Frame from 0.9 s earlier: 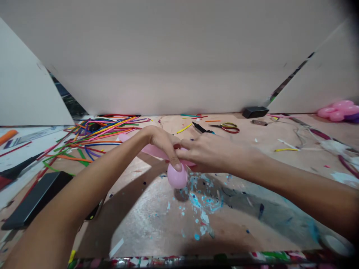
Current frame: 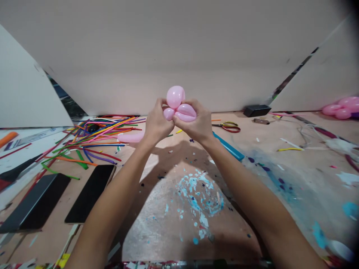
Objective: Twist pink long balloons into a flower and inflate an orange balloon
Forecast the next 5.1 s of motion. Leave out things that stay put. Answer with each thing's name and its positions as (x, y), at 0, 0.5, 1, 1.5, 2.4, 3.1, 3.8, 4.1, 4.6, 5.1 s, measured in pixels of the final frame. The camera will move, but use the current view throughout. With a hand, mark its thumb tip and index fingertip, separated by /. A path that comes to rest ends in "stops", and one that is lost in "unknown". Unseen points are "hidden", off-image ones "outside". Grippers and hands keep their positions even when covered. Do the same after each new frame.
pink long twisting balloon: (177, 108) (169, 103) (178, 112) (176, 113) (175, 116) (172, 106) (185, 112) (181, 110) (172, 104) (179, 108)
left hand: (176, 118)/(171, 104) (179, 102)/(174, 104) (181, 127)/(177, 108) (177, 140)/(168, 97) (183, 135)/(175, 104) (174, 124)/(165, 97) (171, 124)/(182, 111) (181, 126)/(175, 105) (162, 102)/(162, 91) (187, 130)/(171, 86)
right hand: (174, 117)/(180, 104) (174, 119)/(173, 101) (182, 117)/(177, 117) (176, 116)/(178, 107) unknown

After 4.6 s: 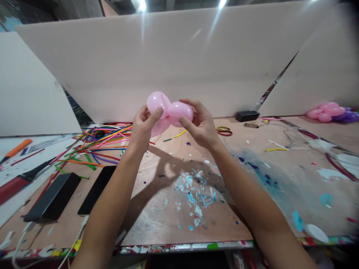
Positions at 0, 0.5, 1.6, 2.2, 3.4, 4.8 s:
pink long twisting balloon: (168, 112) (174, 115) (169, 114) (178, 111) (183, 135) (148, 95)
left hand: (161, 111)/(161, 103) (179, 131)/(167, 101) (178, 129)/(157, 96) (175, 128)/(159, 92) (188, 153)/(185, 141) (165, 118)/(165, 105)
right hand: (180, 117)/(180, 101) (186, 106)/(181, 114) (186, 107)/(185, 126) (194, 99)/(180, 124) (184, 129)/(178, 115) (170, 133)/(172, 132)

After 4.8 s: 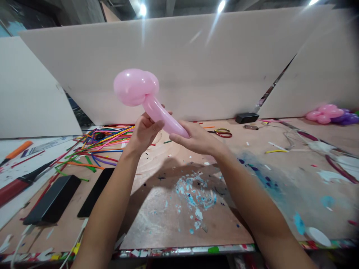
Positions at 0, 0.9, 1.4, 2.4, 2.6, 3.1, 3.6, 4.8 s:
pink long twisting balloon: (148, 99) (137, 114) (141, 112) (131, 113) (128, 113) (130, 112) (135, 120) (131, 97)
left hand: (165, 121)/(164, 108) (151, 111)/(146, 125) (155, 114)/(148, 131) (145, 111)/(146, 121) (146, 113)/(145, 126) (148, 114)/(148, 125) (152, 114)/(148, 129) (161, 115)/(156, 121)
right hand: (169, 135)/(172, 134) (159, 145)/(164, 140) (161, 143)/(168, 147) (162, 142)/(171, 138) (158, 144)/(168, 141) (162, 144)/(170, 146) (159, 143)/(165, 138) unknown

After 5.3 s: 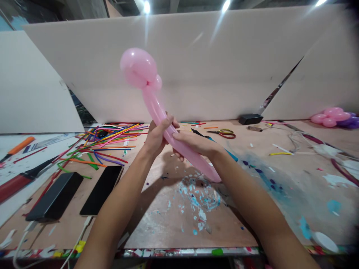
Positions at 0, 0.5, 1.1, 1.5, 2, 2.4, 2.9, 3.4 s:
pink long twisting balloon: (150, 91) (147, 99) (140, 114) (163, 94) (163, 103) (148, 115) (151, 114) (153, 119)
left hand: (175, 115)/(172, 123) (181, 136)/(180, 122) (179, 121)/(175, 126) (170, 117)/(172, 113) (166, 113)/(165, 112) (164, 111)/(161, 119) (168, 121)/(162, 124) (170, 131)/(163, 129)
right hand: (171, 133)/(172, 146) (185, 127)/(175, 135) (177, 133)/(179, 126) (182, 120)/(178, 125) (180, 126)/(180, 134) (174, 139)/(170, 130) (178, 140)/(173, 129) (183, 136)/(173, 128)

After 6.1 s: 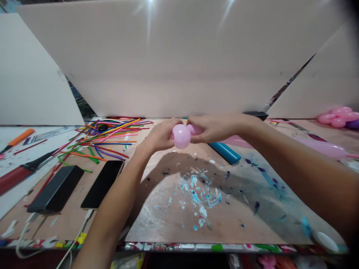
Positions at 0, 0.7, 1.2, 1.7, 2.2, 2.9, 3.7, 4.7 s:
pink long twisting balloon: (183, 135) (175, 120) (174, 118) (169, 114) (174, 126) (179, 115) (168, 112) (168, 107)
left hand: (180, 140)/(185, 129) (178, 125)/(171, 109) (183, 127)/(173, 109) unknown
right hand: (189, 139)/(187, 132) (177, 120)/(178, 116) (180, 125)/(176, 118) (178, 125)/(173, 121) (177, 135)/(179, 128) (178, 126)/(180, 125) (174, 124)/(175, 120) (169, 120)/(167, 118)

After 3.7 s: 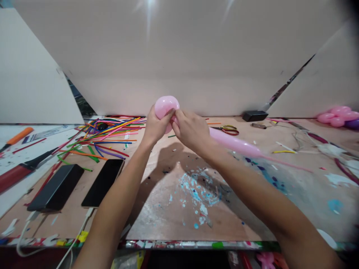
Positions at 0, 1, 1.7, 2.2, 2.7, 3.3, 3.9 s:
pink long twisting balloon: (169, 111) (169, 105) (178, 89) (192, 97) (187, 112) (185, 120) (185, 134)
left hand: (176, 109)/(167, 104) (175, 111)/(171, 111) (168, 102)/(169, 94) (192, 112)/(173, 92) (186, 117)/(183, 114) (187, 138)/(183, 125) (181, 159)/(188, 144)
right hand: (175, 122)/(176, 119) (170, 118)/(168, 117) (188, 100)/(186, 85) (198, 103)/(209, 78) (188, 115)/(199, 90) (192, 122)/(194, 100) (197, 131)/(185, 112)

